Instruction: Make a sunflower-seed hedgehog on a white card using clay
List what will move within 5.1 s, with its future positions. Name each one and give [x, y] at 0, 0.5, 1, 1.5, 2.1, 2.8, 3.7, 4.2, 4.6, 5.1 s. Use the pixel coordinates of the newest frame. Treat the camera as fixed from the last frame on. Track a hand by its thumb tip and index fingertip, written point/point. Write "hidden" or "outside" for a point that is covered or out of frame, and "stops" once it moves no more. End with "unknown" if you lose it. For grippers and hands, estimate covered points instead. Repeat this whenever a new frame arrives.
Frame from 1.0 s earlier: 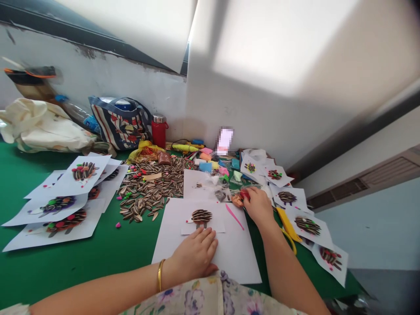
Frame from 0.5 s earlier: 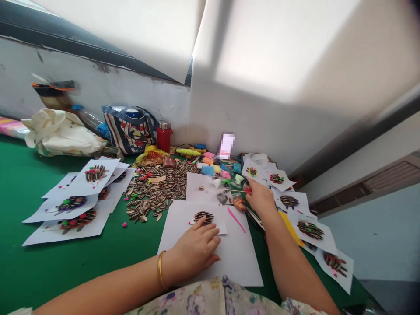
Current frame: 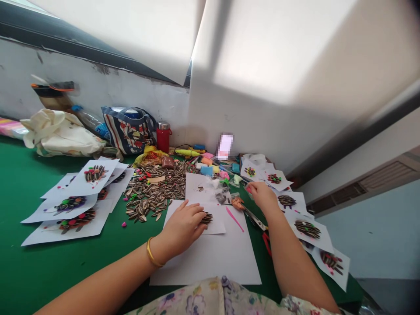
red clay in clear wrapper: [249, 188] [237, 193] [220, 200] [207, 207] [204, 210] [204, 213] [205, 214] [220, 205] [224, 204] hidden
left hand: [204, 225]/[208, 218] [199, 219]/[202, 213] [202, 206]/[203, 202] [203, 207]/[203, 206] [202, 212]/[201, 215] [202, 213]/[198, 218] [201, 212]/[199, 217] [198, 203]/[199, 205] [199, 205]/[196, 206] [201, 204]/[202, 209]
right hand: [251, 186]/[247, 186] [279, 194]/[283, 179] [222, 200]/[218, 188] [208, 210]/[203, 202] [207, 213]/[202, 213] [208, 214]/[203, 215] [206, 216]/[203, 215] [218, 205]/[215, 200] [226, 204]/[220, 195] [207, 217]/[201, 203]

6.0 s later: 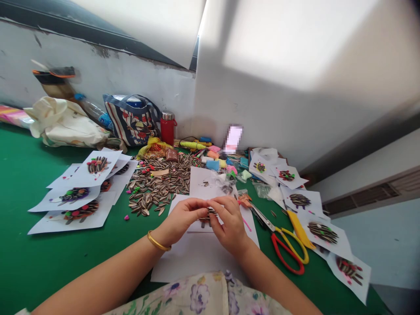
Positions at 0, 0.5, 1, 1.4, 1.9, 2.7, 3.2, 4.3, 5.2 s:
orange clay in clear wrapper: [245, 199] [245, 199] [245, 199] [245, 199] [245, 199] [245, 199] [245, 199] hidden [237, 194]
dark clay in clear wrapper: [227, 189] [227, 189] [227, 189] [227, 189] [227, 189] [227, 189] [227, 189] [228, 189] [218, 188]
left hand: [210, 210]/[211, 209] [211, 211]/[213, 207] [207, 205]/[207, 212] [206, 202]/[204, 211] [199, 195]/[204, 206] [198, 211]/[200, 214] [197, 212]/[200, 214] [197, 210]/[199, 213] [199, 207]/[200, 209]
right hand: [213, 214]/[207, 202] [213, 214]/[207, 203] [213, 215]/[208, 202] [211, 215]/[206, 203] [223, 205]/[220, 203] [208, 212]/[206, 211] [207, 212]/[204, 211] [240, 194]/[240, 196] [251, 193]/[250, 194]

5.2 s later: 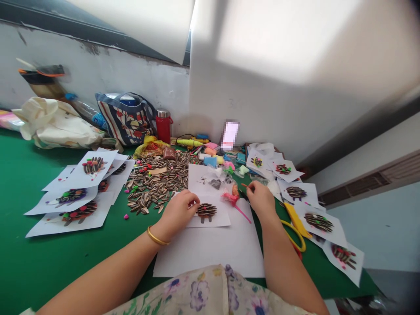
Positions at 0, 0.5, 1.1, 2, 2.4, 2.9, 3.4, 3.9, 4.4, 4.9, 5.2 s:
small orange clay piece: hidden [206, 206] [207, 208] [202, 199] [202, 198] [207, 208] [207, 210] [209, 208] [208, 204] stops
left hand: [198, 203]/[199, 205] [206, 206]/[207, 209] [209, 209]/[208, 215] [204, 199]/[203, 197] [201, 195]/[204, 197] [209, 205]/[202, 213] [210, 206]/[207, 217] [211, 207]/[207, 214] [210, 206]/[211, 204] [211, 210]/[207, 210] [208, 204]/[209, 206]
right hand: [249, 188]/[248, 189] [207, 210]/[206, 208] [207, 211]/[207, 214] [222, 196]/[221, 198] [219, 198]/[215, 197] [205, 214]/[203, 209] [208, 212]/[206, 210] [207, 211]/[205, 210] [213, 208]/[207, 201] [216, 206]/[209, 201] [217, 206]/[210, 201]

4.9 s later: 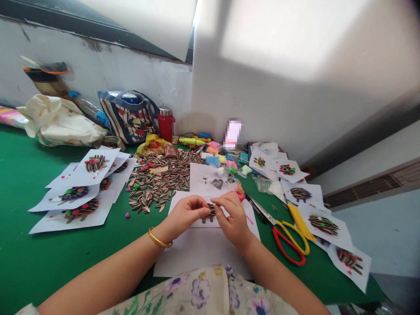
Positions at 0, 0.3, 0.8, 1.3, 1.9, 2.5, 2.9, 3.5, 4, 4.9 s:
left hand: [213, 211]/[209, 210] [210, 204]/[210, 206] [205, 199]/[206, 203] [211, 206]/[212, 197] [198, 198]/[198, 196] [198, 204]/[199, 204] [198, 204]/[200, 205] [201, 211]/[202, 213] [200, 212]/[203, 213] [206, 210]/[205, 212]
right hand: [218, 206]/[211, 201] [218, 206]/[212, 201] [219, 206]/[212, 201] [210, 211]/[205, 210] [209, 211]/[208, 211] [207, 211]/[204, 212] [208, 210]/[206, 211] [207, 211]/[205, 212] [207, 211]/[204, 211] [209, 208]/[205, 208]

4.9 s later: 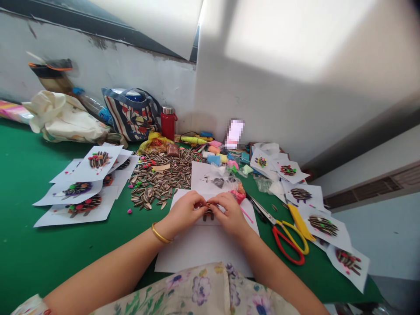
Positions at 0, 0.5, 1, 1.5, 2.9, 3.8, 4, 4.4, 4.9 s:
left hand: [207, 207]/[206, 210] [211, 203]/[210, 209] [212, 203]/[209, 214] [212, 202]/[210, 213] [200, 208]/[202, 211] [202, 195]/[197, 204] stops
right hand: [210, 206]/[207, 206] [212, 205]/[210, 205] [211, 207]/[209, 206] [212, 206]/[210, 204] [207, 210]/[205, 209] [239, 150]/[237, 138] [238, 149]/[238, 136] [239, 149]/[237, 139] [225, 196]/[225, 198]

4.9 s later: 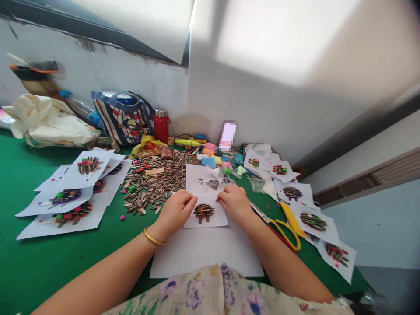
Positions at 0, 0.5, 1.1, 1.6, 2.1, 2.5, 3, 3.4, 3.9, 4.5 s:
pink clay lump: [227, 165] [227, 165] [227, 165] [229, 165] [229, 163] [215, 189] hidden hidden hidden [219, 186]
left hand: [197, 198]/[194, 208] [197, 201]/[197, 206] [196, 204]/[200, 196] [197, 203]/[200, 199] [193, 198]/[198, 195] [196, 196]/[198, 194] [190, 203]/[197, 203] [194, 204]/[200, 200] [192, 224]/[198, 199] [188, 226]/[194, 201]
right hand: [220, 199]/[220, 200] [219, 201]/[216, 200] [242, 188]/[241, 187] [234, 167]/[231, 163] [231, 167]/[230, 164] [216, 192]/[214, 188] [204, 200]/[201, 202] [206, 201]/[202, 202] [210, 197]/[208, 198] [224, 201]/[219, 201]

